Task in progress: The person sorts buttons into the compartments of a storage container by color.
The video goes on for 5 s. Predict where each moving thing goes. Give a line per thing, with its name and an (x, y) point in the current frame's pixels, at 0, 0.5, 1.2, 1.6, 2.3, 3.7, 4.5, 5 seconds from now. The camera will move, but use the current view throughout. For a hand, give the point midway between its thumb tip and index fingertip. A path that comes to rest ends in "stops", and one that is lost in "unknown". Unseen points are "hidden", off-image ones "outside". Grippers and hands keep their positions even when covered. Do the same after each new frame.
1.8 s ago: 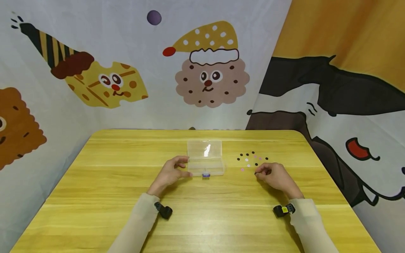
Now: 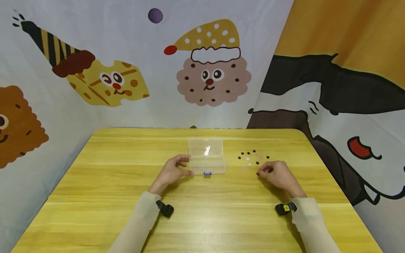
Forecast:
black button: (258, 174) (258, 174) (257, 173) (256, 174) (256, 170) (236, 157) (223, 155) (217, 155)
right hand: (260, 174) (262, 175) (260, 175) (259, 176) (259, 173) (238, 159) (224, 158) (219, 158)

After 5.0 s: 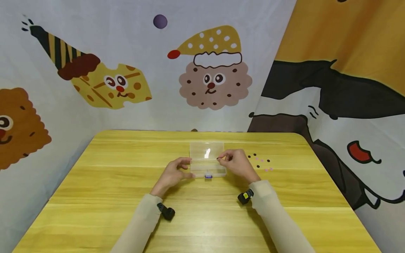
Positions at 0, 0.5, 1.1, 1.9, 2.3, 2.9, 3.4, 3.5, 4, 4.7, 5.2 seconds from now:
right hand: (220, 161) (219, 159) (225, 159) (240, 162) (245, 169) (246, 173) stops

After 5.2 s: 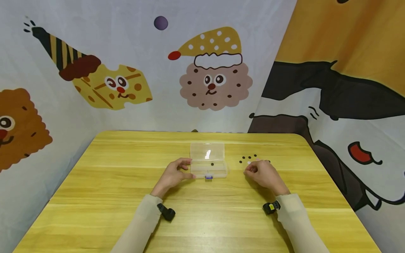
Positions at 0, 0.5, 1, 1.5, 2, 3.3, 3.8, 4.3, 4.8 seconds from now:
pink button: (245, 171) (241, 170) (237, 168) (228, 167) (221, 167) (218, 173) stops
right hand: (247, 173) (244, 171) (238, 170) (230, 168) (222, 168) (229, 170) (237, 169) (248, 169) (259, 171)

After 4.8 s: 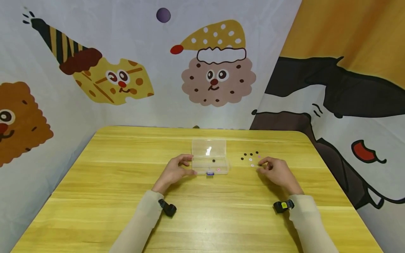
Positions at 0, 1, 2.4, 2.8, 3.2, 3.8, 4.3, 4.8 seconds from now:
pink button: (268, 168) (268, 168) (268, 168) (267, 169) (260, 169) (250, 168) (240, 166) (232, 163)
right hand: (260, 168) (271, 170) (270, 171) (269, 171) (263, 170) (251, 169) (241, 168) (233, 166)

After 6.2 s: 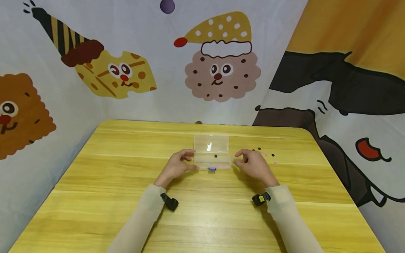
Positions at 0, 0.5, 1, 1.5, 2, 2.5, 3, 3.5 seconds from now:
right hand: (235, 160) (246, 160) (257, 158) (267, 159) (273, 162) (278, 163) stops

